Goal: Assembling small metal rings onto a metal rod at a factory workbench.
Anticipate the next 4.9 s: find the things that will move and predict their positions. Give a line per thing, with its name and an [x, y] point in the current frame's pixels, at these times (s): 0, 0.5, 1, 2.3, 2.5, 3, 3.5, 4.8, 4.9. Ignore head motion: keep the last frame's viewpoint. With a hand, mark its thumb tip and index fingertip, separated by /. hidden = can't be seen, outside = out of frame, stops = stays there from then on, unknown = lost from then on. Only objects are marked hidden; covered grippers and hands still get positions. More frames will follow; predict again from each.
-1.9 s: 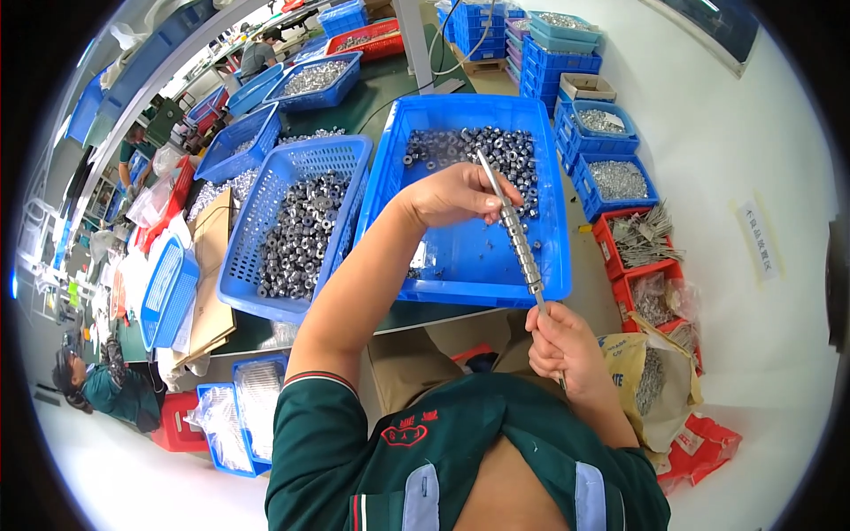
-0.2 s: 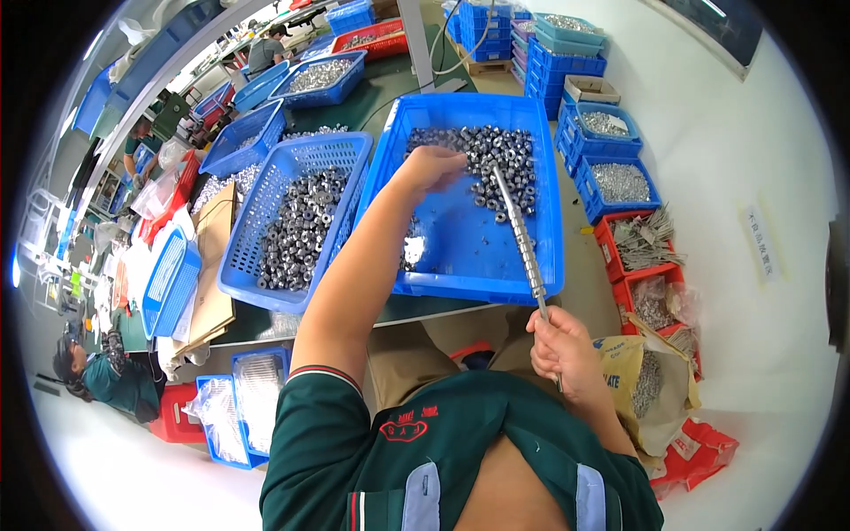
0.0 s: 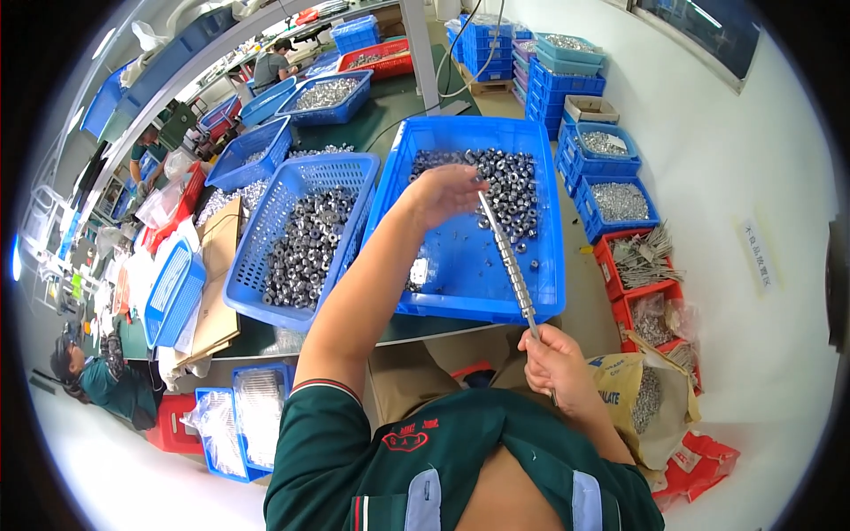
long metal rod: [522, 292] [527, 292] hidden [545, 281] [542, 283] [529, 288] hidden [526, 271] [529, 272]
small metal ring: [479, 179] [483, 183] [505, 216] hidden hidden hidden hidden hidden hidden
small metal ring: hidden hidden hidden hidden hidden [472, 172] [480, 179] [503, 198] hidden
left hand: [468, 167]/[475, 170] [476, 177]/[486, 176] [494, 204]/[511, 194] [466, 233]/[468, 221] [476, 204]/[471, 205] [465, 162]/[479, 170] [475, 165]/[488, 178] [490, 173]/[510, 186] [477, 162]/[495, 177]

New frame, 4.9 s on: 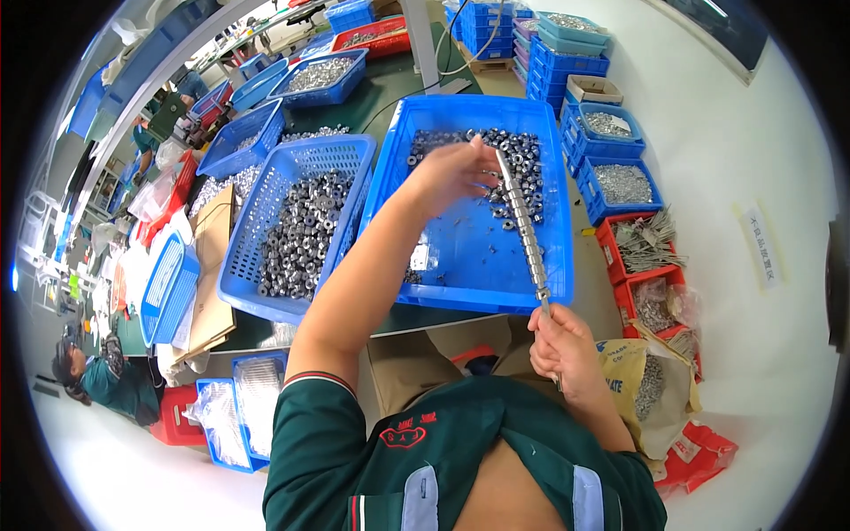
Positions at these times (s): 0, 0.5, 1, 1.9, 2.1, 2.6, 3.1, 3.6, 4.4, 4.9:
long metal rod: [536, 264] [552, 270] [539, 279] [528, 283] [530, 285] [551, 284] [549, 281] [534, 279] [542, 278] [557, 283]
small metal ring: hidden hidden hidden hidden hidden hidden [481, 180] [491, 166] hidden hidden
left hand: [482, 146]/[500, 161] [475, 192]/[479, 186] [446, 210]/[447, 202] [489, 189]/[498, 189] [485, 171]/[498, 181] [478, 198]/[488, 189] [482, 191]/[482, 179] [482, 156]/[490, 158] [488, 159]/[499, 168] [491, 196]/[492, 187]

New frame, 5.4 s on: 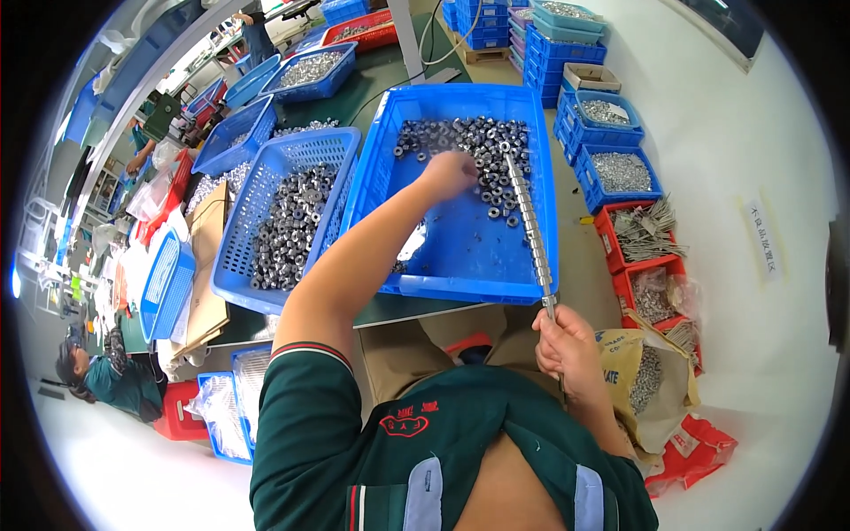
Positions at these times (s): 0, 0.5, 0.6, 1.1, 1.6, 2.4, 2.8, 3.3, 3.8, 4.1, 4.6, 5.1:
long metal rod: [543, 269] [541, 274] [540, 275] [528, 274] [507, 270] [447, 238] [357, 224] [314, 231] [311, 259] [312, 264] [473, 275] [639, 226]
left hand: [475, 185]/[472, 176] [449, 206]/[445, 196] [438, 213]/[434, 203] [444, 155]/[451, 155] [446, 149]/[454, 144] [348, 147]/[352, 118] [327, 206]/[342, 185] [329, 199]/[338, 188] [278, 216]/[295, 180] [313, 239]/[328, 222] [308, 217]/[316, 200] [492, 218]/[504, 209]
right hand: [549, 317]/[543, 329] [545, 322]/[540, 333] [544, 320]/[540, 332] [534, 325]/[530, 333] [521, 326]/[516, 334] [466, 277]/[466, 293] [321, 203]/[325, 211] [308, 227]/[311, 234] [315, 268]/[319, 282] [309, 263]/[314, 276] [503, 337]/[507, 345] [604, 323]/[588, 323]

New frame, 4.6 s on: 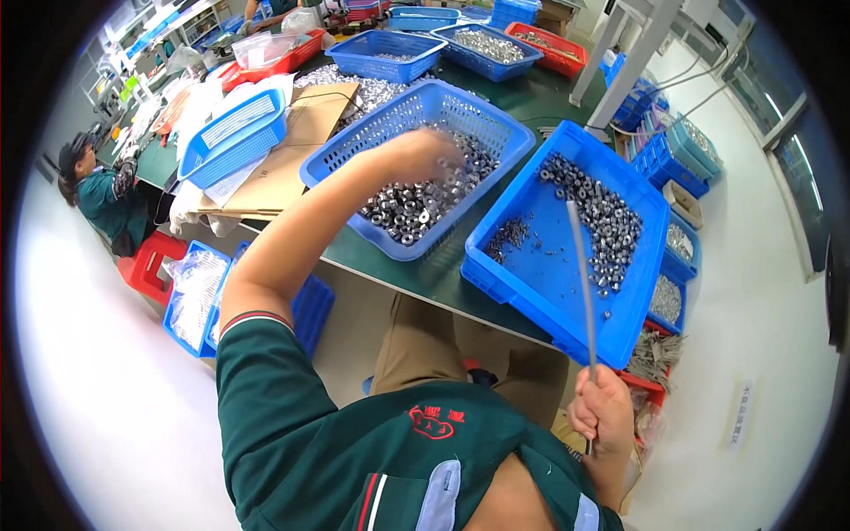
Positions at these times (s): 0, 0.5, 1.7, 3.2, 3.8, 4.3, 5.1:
long metal rod: [590, 321] [702, 352] [616, 334] [612, 313] [606, 305] [618, 297] [639, 319]
small metal ring: hidden hidden [628, 217] [633, 202] [628, 197] [632, 249] [641, 315]
left hand: [449, 173]/[464, 164] [601, 282]/[610, 280] [622, 209]/[627, 225] [625, 205]/[633, 212] [627, 188]/[633, 203] [630, 240]/[638, 255] [619, 230]/[618, 229]
right hand: [587, 381]/[582, 388] [647, 406]/[634, 401] [602, 380]/[589, 381] [601, 367]/[584, 371] [595, 355]/[580, 358] [613, 340]/[595, 345] [628, 352]/[617, 328]

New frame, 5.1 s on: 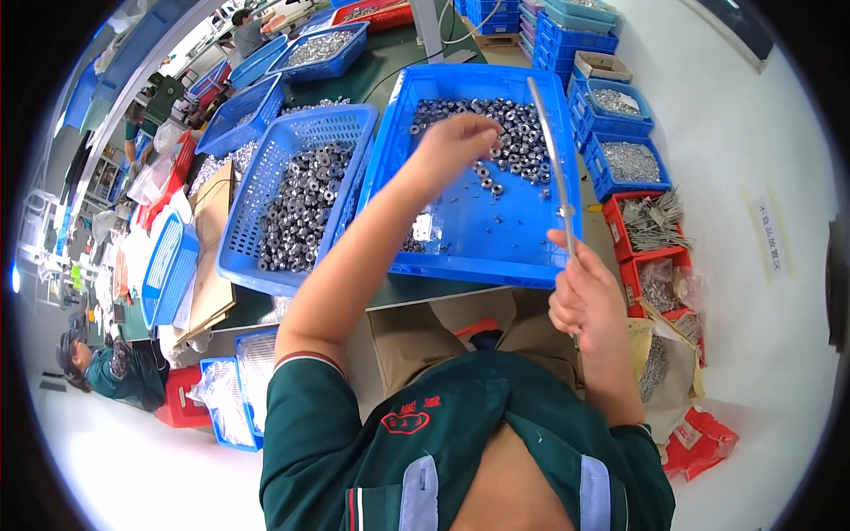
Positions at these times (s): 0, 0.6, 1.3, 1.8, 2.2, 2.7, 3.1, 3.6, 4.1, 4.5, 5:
long metal rod: [567, 216] [562, 241] [537, 245] [540, 235] [553, 218] [568, 233] [564, 234] [544, 239] [545, 234] [547, 226] [551, 226]
small metal ring: [566, 211] [565, 255] [543, 259] [544, 248] hidden hidden hidden hidden hidden hidden hidden
small metal ring: hidden hidden [486, 122] [513, 148] [552, 214] hidden hidden hidden hidden hidden hidden
small metal ring: hidden hidden hidden hidden hidden hidden hidden [492, 122] [519, 159] [540, 201] hidden
left hand: [495, 139]/[500, 137] [480, 192]/[486, 182] [474, 118]/[480, 116] [503, 144]/[517, 142] [527, 209]/[543, 201] [496, 187]/[495, 180] [503, 155]/[505, 155] [492, 117]/[507, 128] [514, 154]/[527, 157] [522, 204]/[537, 192] [482, 179]/[485, 170]
right hand: [571, 259]/[549, 239] [576, 297]/[555, 280] [556, 304]/[536, 288] [554, 292]/[535, 276] [562, 271]/[543, 256] [575, 284]/[557, 269] [571, 288]/[555, 272] [559, 297]/[542, 278] [557, 291]/[540, 271] [555, 278]/[538, 259] [560, 284]/[544, 264]

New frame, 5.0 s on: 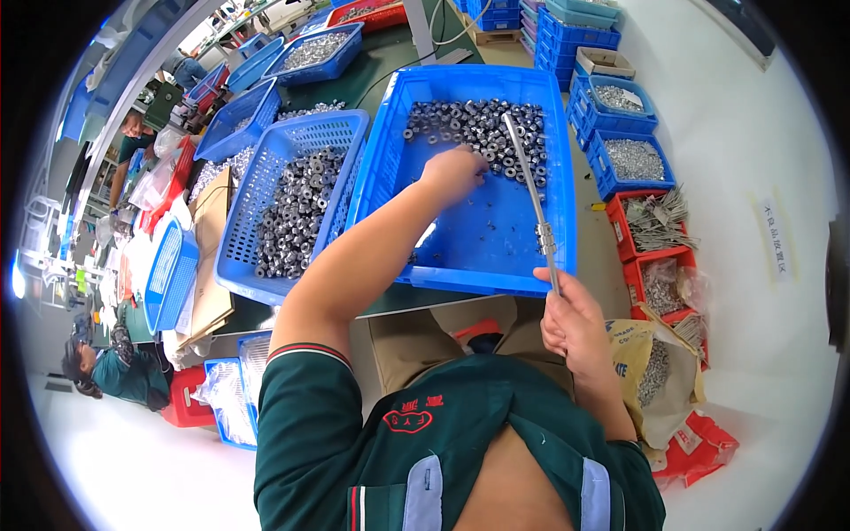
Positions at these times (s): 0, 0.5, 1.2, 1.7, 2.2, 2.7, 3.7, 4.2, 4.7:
long metal rod: [546, 235] [545, 239] [536, 242] [539, 229] [551, 237] [545, 238] [533, 239] [531, 245] [532, 226]
small metal ring: hidden hidden [487, 125] [532, 208] hidden hidden hidden hidden hidden
small metal ring: hidden hidden hidden hidden hidden hidden [475, 121] [475, 126] [521, 196]
left hand: [479, 182]/[482, 173] [481, 146]/[478, 147] [473, 120]/[487, 115] [522, 206]/[541, 194] [471, 158]/[475, 152] [470, 179]/[468, 169] [473, 115]/[485, 124] [466, 116]/[479, 118] [521, 193]/[531, 191]

